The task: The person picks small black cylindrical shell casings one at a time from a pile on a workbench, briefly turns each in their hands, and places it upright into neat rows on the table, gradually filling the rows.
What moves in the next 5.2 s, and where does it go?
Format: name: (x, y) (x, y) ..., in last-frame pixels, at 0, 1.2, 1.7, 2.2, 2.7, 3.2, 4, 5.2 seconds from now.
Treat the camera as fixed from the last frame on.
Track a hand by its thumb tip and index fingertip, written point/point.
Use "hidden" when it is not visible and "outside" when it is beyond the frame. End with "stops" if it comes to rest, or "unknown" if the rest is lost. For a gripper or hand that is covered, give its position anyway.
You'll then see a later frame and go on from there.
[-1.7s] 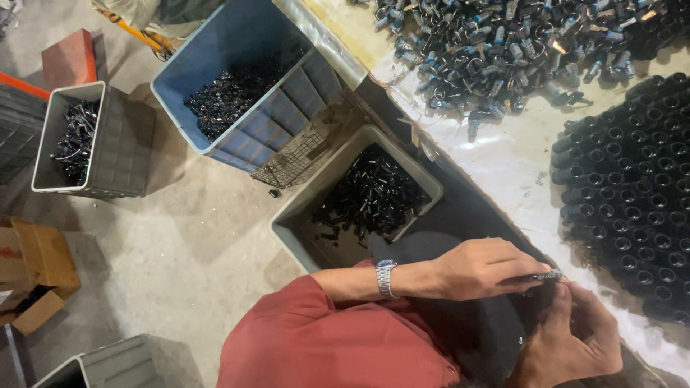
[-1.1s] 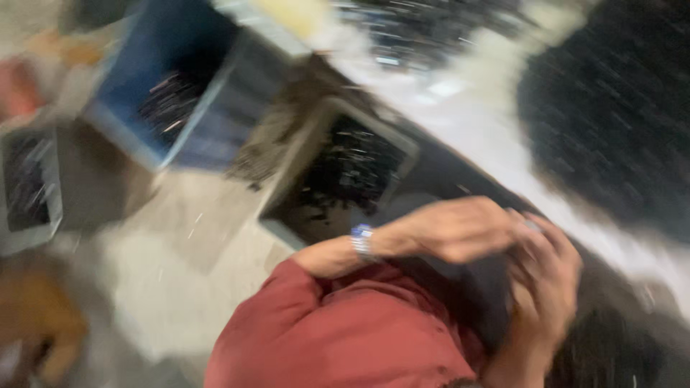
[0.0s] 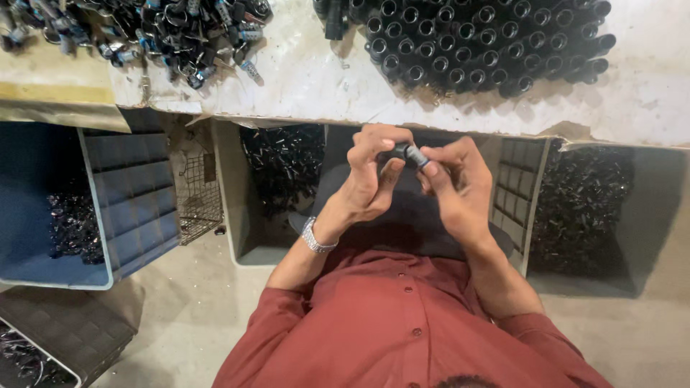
small lock cylinder with key: (417, 157) hidden (324, 173) hidden hidden hidden hidden hidden
small lock cylinder with key: hidden hidden hidden hidden hidden (273, 114) (373, 147) (411, 157)
left hand: (402, 159)/(392, 148) (397, 166)/(422, 133) (324, 151)/(322, 112) unknown
right hand: (429, 164)/(432, 155) (404, 179)/(394, 192) (399, 161)/(396, 161) (413, 145)/(425, 114) (438, 139)/(445, 138) (429, 141)/(432, 135) (393, 143)/(391, 136) (425, 152)/(418, 142)

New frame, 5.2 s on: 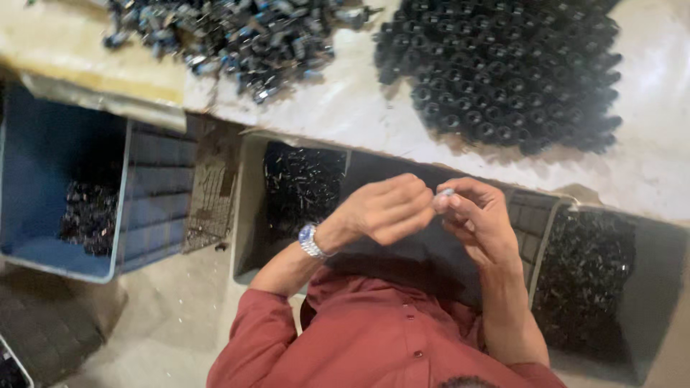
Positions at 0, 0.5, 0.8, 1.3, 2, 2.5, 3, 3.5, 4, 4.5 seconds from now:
small lock cylinder with key: (443, 197) (473, 200) (451, 184) hidden hidden hidden hidden hidden hidden hidden
black cylindrical shell casing: hidden (383, 74) (403, 162) hidden hidden hidden hidden hidden hidden hidden
small lock cylinder with key: hidden hidden hidden hidden hidden (326, 107) (440, 196) (449, 201) (485, 201) (451, 198)
black cylindrical shell casing: hidden hidden hidden hidden hidden hidden hidden hidden (431, 116) (432, 189)
left hand: (428, 205)/(428, 201) (391, 85)/(382, 55) (397, 167)/(414, 157) (425, 217)/(452, 178) (313, 105)/(317, 82) (321, 119)/(327, 104) (427, 193)/(438, 191) (437, 211)/(441, 201) (436, 123)/(427, 104) (424, 197)/(429, 166)
right hand: (452, 196)/(447, 187) (483, 194)/(481, 189) (456, 193)/(457, 177) (438, 225)/(427, 216) (479, 172)/(487, 173) (460, 191)/(466, 169) (451, 197)/(461, 192) (456, 208)/(464, 202) (496, 199)/(490, 187) (464, 201)/(466, 196)

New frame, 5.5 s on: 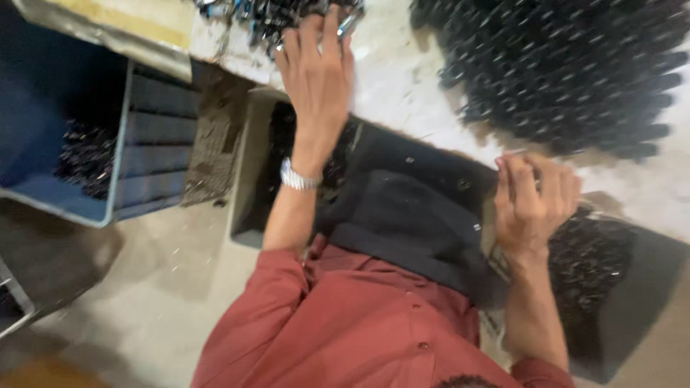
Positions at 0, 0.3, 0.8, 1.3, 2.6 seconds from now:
small lock cylinder with key: (346, 26) (359, 80) (452, 178) (461, 193) hidden
black cylindrical shell casing: hidden (455, 76) (455, 76) (455, 76) (454, 191)
left hand: (348, 55)/(337, 45) (361, 91)/(355, 78) (441, 178)/(446, 177) (449, 206)/(447, 193) (430, 200)/(446, 186)
right hand: (494, 159)/(506, 153) (493, 165)/(501, 160) (466, 179)/(479, 176) (460, 196)/(469, 189) (446, 197)/(459, 184)

